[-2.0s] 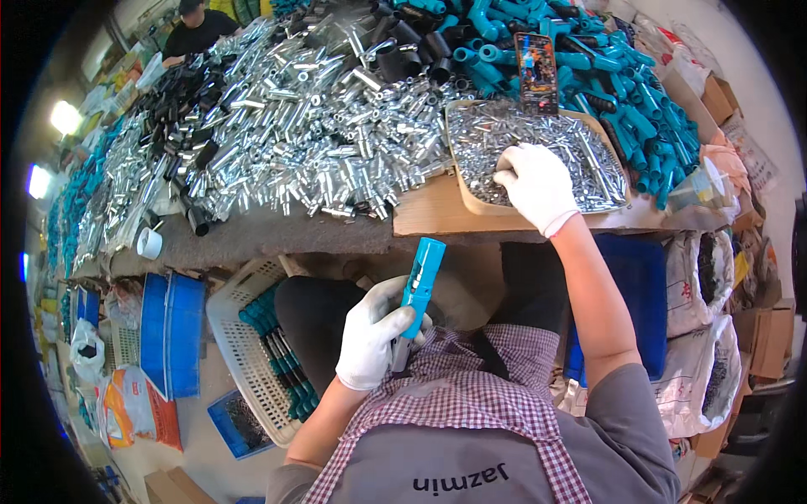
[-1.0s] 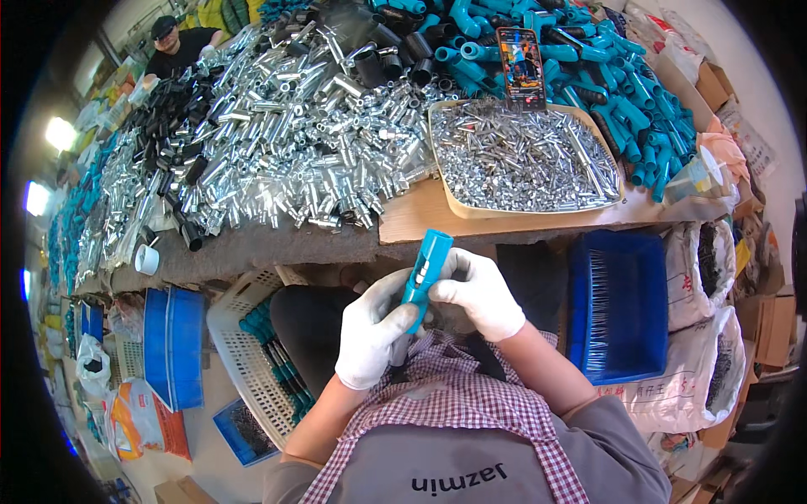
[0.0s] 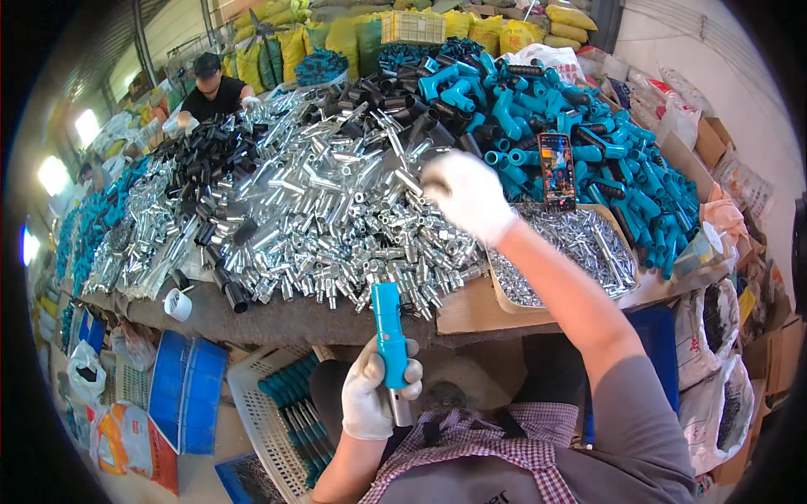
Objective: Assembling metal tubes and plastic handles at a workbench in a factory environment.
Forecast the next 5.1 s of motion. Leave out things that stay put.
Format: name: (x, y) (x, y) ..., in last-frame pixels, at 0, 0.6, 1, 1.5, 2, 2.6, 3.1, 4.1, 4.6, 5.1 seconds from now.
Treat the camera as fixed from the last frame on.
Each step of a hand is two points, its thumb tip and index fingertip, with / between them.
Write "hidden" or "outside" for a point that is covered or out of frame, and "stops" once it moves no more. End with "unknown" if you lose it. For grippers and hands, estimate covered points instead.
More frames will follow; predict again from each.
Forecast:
teal plastic barrel with metal tube: (390, 338) (442, 362) (478, 388) (510, 372) (513, 385) (502, 369) (485, 389) (460, 389) (429, 432) (420, 454)
black plastic grip sleeve: hidden (499, 313) (515, 326) (548, 326) (515, 384) (504, 366) (513, 378) (477, 374) (459, 420) (451, 446)
teal pistol-grip handle: hidden hidden hidden hidden hidden hidden hidden (581, 341) (532, 407) (529, 402)
left hand: (371, 360)/(400, 335) (422, 377)/(439, 351) (472, 409)/(474, 386) (504, 394)/(491, 378) (536, 403)/(501, 365) (524, 384)/(492, 355) (511, 405)/(501, 355) (492, 406)/(469, 354) (451, 448)/(452, 401) (451, 467)/(451, 438)
right hand: (429, 196)/(436, 182) (520, 323)/(503, 284) (537, 331)/(511, 291) (553, 321)/(546, 293) (560, 339)/(554, 318) (588, 304)/(585, 293) (538, 364)/(535, 353) (590, 329)/(581, 296) (523, 418)/(500, 397) (514, 442)/(495, 434)

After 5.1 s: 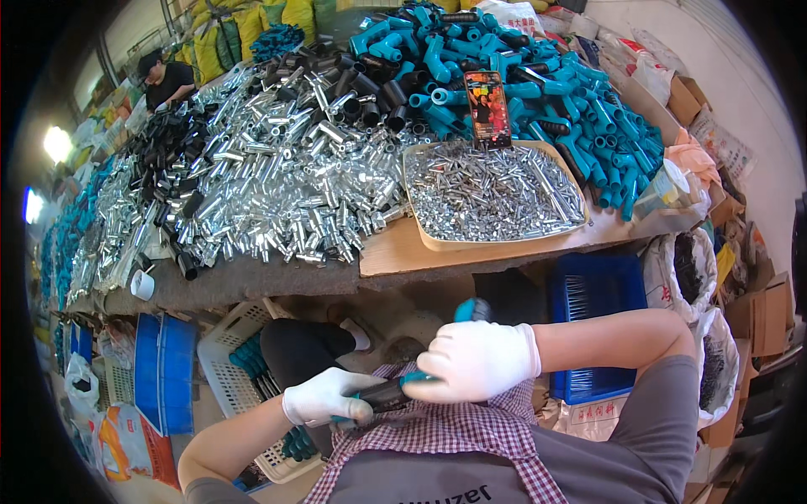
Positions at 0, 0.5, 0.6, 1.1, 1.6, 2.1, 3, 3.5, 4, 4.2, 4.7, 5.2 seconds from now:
teal plastic barrel with metal tube: (351, 406) (332, 349) (331, 347) (312, 329) hidden hidden hidden (402, 345) (385, 336) (397, 340) (417, 355) (397, 347)
black plastic grip sleeve: (382, 397) (382, 356) (385, 354) (355, 324) (352, 355) (347, 352) (386, 367) hidden hidden hidden hidden hidden
teal pistol-grip handle: (456, 346) (457, 364) (460, 365) (450, 332) (392, 329) (375, 328) (444, 377) (438, 375) (474, 346) (485, 345) (500, 335) (512, 331)
metal nozzle tip: hidden hidden hidden hidden hidden hidden hidden hidden (326, 318) (337, 322) (362, 358) (348, 351)
left hand: (377, 418)/(388, 390) (347, 371)/(368, 338) (338, 362)/(372, 334) (325, 334)/(338, 296) (361, 376)/(353, 360) (356, 377)/(357, 362) (365, 363)/(368, 351) (319, 248)/(310, 238) (331, 324)/(325, 307) (342, 325)/(338, 313) (363, 374)/(368, 347) (346, 346)/(350, 345)
right hand: (444, 391)/(421, 382) (432, 355)/(402, 347) (437, 356)/(400, 352) (416, 315)/(391, 311) (431, 323)/(410, 299) (421, 349)/(399, 324) (393, 359)/(398, 360) (386, 338)/(370, 322) (371, 349)/(362, 320) (379, 351)/(374, 323) (402, 375)/(391, 357) (389, 364)/(383, 338)

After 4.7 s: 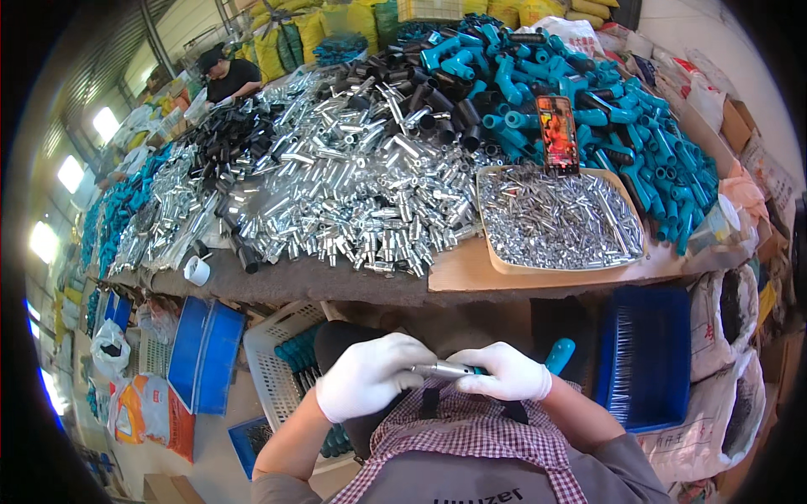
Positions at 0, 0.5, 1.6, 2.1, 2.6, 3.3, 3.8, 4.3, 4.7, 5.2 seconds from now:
teal plastic barrel with metal tube: (474, 370) (454, 361) (479, 380) (485, 379) (484, 372) (500, 348) (449, 376) (454, 382) (443, 384) hidden
black plastic grip sleeve: hidden hidden hidden hidden hidden (465, 366) (449, 360) hidden hidden hidden
teal pistol-grip handle: (555, 359) (565, 356) (575, 363) (579, 358) (580, 354) (414, 390) (438, 378) (448, 376) (439, 382) (449, 375)
metal nozzle tip: (422, 368) (407, 359) (417, 372) (433, 376) (426, 365) (535, 330) hidden hidden hidden hidden
left hand: (421, 383)/(430, 358) (405, 354)/(409, 354) (429, 388)/(428, 358) (436, 393)/(439, 367) (442, 385)/(442, 350) (426, 402)/(417, 359) (432, 396)/(433, 370) (443, 394)/(441, 368) (440, 401)/(436, 374) (454, 389)/(446, 366)
right hand: (458, 388)/(447, 369) (444, 376)/(442, 350) (462, 393)/(456, 367) (464, 397)/(459, 369) (464, 386)/(463, 362) (548, 298)/(532, 308) (439, 367)/(442, 371) (457, 393)/(452, 383) (433, 383)/(438, 387) (449, 371)/(446, 373)

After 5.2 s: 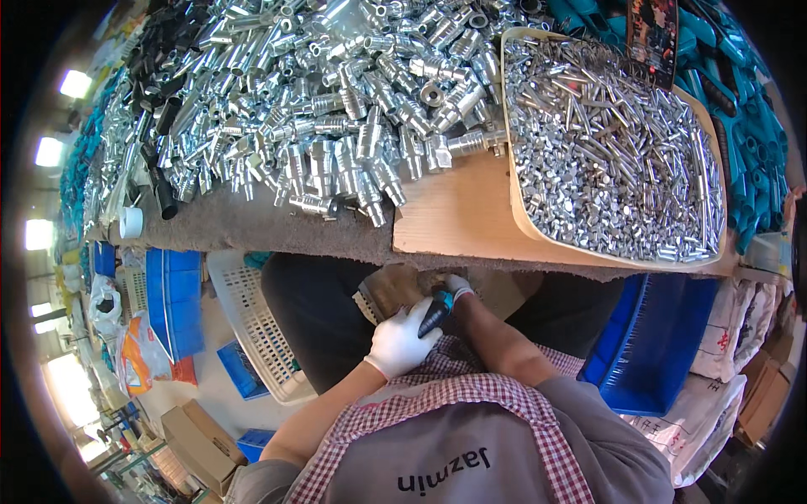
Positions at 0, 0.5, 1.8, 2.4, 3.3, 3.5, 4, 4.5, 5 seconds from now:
teal plastic barrel with metal tube: hidden hidden hidden hidden (209, 300) (258, 292) (327, 280) (332, 282) (322, 279)
black plastic grip sleeve: hidden hidden hidden hidden (205, 317) (257, 310) (335, 296) (341, 297) (333, 295)
teal pistol-grip handle: (436, 311) hidden hidden hidden (200, 358) (234, 352) (349, 322) (356, 322) (348, 317)
left hand: (440, 330)/(433, 299) (447, 308)/(434, 296) (453, 313)/(444, 294) (452, 308)/(441, 292) (225, 384)/(217, 366) (249, 372)/(241, 357) (346, 327)/(346, 326) stops
right hand: (442, 273)/(437, 275) (435, 257)/(437, 251) (451, 258)/(451, 252) (444, 259)/(448, 257) (496, 272)/(489, 270) (477, 278)/(471, 276) (496, 290)/(493, 284) (494, 299)/(494, 294) (493, 300)/(493, 293)

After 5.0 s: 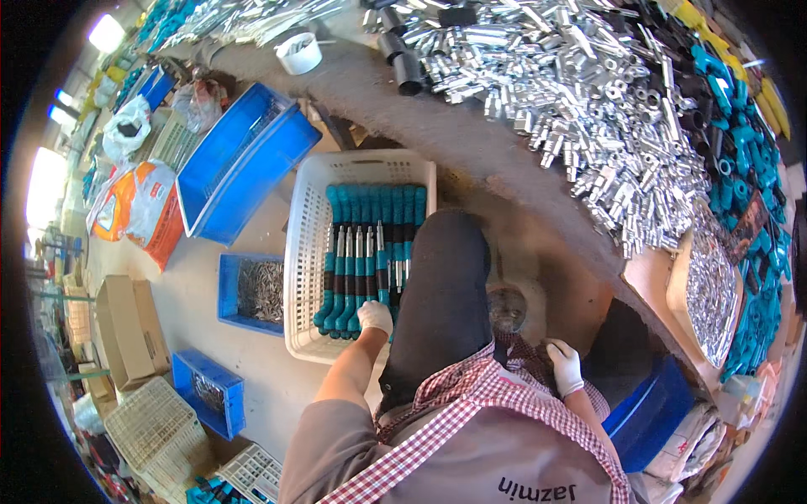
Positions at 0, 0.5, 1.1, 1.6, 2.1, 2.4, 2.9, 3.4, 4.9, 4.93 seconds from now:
slotted metal tube: hidden hidden hidden hidden hidden hidden (646, 163) (618, 328) (591, 377) (592, 378)
left hand: (382, 314)/(380, 312) (389, 286)/(380, 282) (571, 89)/(580, 64) (580, 97)/(574, 63) (580, 66)/(567, 52) (575, 66)/(564, 56) (631, 152)/(622, 143) (602, 297)/(591, 295) (578, 385)/(598, 363) (578, 388)/(598, 366)
right hand: (548, 348)/(546, 344) (567, 341)/(560, 334) (627, 257)/(617, 240) (624, 257)/(614, 239) (626, 249)/(616, 234) (628, 248)/(619, 233) (643, 277)/(625, 256) (630, 352)/(622, 326) (597, 390)/(614, 358) (594, 392)/(612, 358)

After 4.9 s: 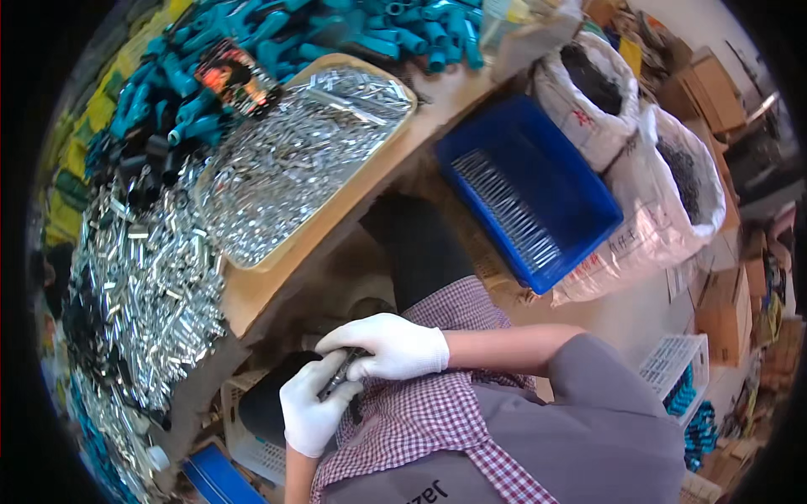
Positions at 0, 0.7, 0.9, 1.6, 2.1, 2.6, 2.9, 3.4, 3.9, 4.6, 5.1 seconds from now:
slotted metal tube: (339, 372) (337, 350) (337, 351) (340, 339) (281, 382) (291, 377) (296, 394) (315, 407) (325, 402) (333, 385) (310, 374)
metal firing pin rod: hidden hidden hidden (415, 265) (324, 379) (335, 376) (344, 313) (344, 339) (344, 364) hidden hidden
left hand: (348, 387)/(334, 357) (337, 366)/(326, 354) (336, 365)/(325, 353) (349, 368)/(332, 341) (287, 401)/(277, 381) (296, 393)/(289, 377) (308, 410)/(288, 391) (323, 422)/(306, 402) (334, 417)/(319, 399) (342, 394)/(329, 377) (313, 391)/(303, 379)
right hand: (359, 369)/(330, 337) (483, 188)/(477, 184) (465, 172)/(460, 169) (437, 249)/(430, 240) (332, 386)/(320, 374) (338, 385)/(334, 373) (352, 316)/(350, 307) (348, 343)/(346, 328) (344, 374)/(340, 360) (329, 341)/(316, 358) (405, 50)/(398, 49)

